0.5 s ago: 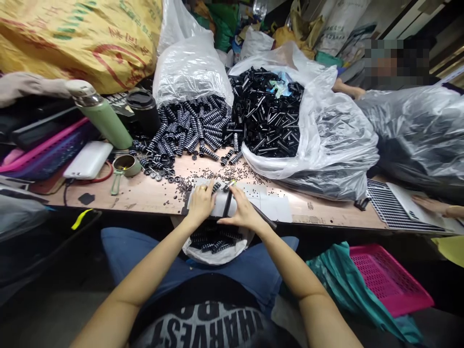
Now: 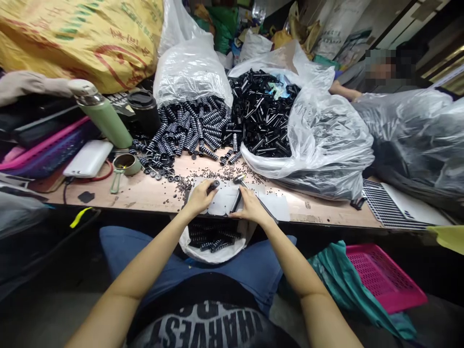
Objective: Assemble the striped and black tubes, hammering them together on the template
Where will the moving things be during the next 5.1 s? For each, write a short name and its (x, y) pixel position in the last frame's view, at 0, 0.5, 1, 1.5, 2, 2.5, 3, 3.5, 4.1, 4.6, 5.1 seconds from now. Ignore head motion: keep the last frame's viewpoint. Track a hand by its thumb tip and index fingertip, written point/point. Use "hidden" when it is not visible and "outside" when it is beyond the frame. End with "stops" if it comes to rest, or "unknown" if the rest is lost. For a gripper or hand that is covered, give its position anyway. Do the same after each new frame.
small hammer with black handle: (257, 200) (257, 200) (257, 200) (254, 198) (241, 199) (242, 195) (252, 196) (256, 202) stops
striped tube: (212, 188) (213, 197) (216, 202) (220, 197) (216, 198) (216, 202) hidden hidden hidden hidden hidden
black tube: (236, 200) (221, 200) (219, 202) (226, 196) hidden hidden hidden hidden hidden hidden hidden
striped tube: (209, 153) (209, 153) (209, 153) (209, 153) (209, 153) (209, 153) (210, 153) (211, 167) (212, 191) (217, 198) (219, 189)
black tube: hidden hidden hidden hidden hidden hidden hidden (256, 147) (227, 186) (221, 198) (222, 187)
left hand: (217, 190)/(217, 183) (216, 180)/(221, 180) (223, 186)/(225, 187) (219, 198)/(227, 192) (232, 210)/(231, 194) (237, 211)/(236, 201) (215, 147)/(203, 146) unknown
right hand: (229, 218)/(237, 185) (215, 224)/(223, 179) (214, 215)/(220, 181) (254, 198)/(256, 200) (240, 208)/(238, 211) (245, 198)/(246, 204) (249, 179)/(251, 177) (256, 153)/(254, 153) (217, 202)/(227, 165) (212, 220)/(221, 177) (214, 211)/(221, 180)

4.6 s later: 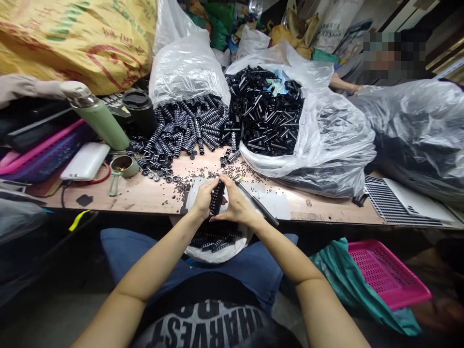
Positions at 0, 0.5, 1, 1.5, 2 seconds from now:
small hammer with black handle: (257, 202) (257, 202) (254, 196) (223, 207) (247, 194)
striped tube: (215, 198) (218, 189) (217, 194) hidden hidden
black tube: (220, 197) (221, 186) (224, 194) hidden hidden
left hand: (220, 180)/(223, 182) (223, 190)/(223, 182) (217, 199)/(225, 193) (230, 207)/(231, 193) (187, 150)/(182, 142)
right hand: (210, 221)/(219, 176) (213, 211)/(219, 179) (251, 199)/(251, 202) (221, 208)/(223, 207) (247, 194)/(250, 199)

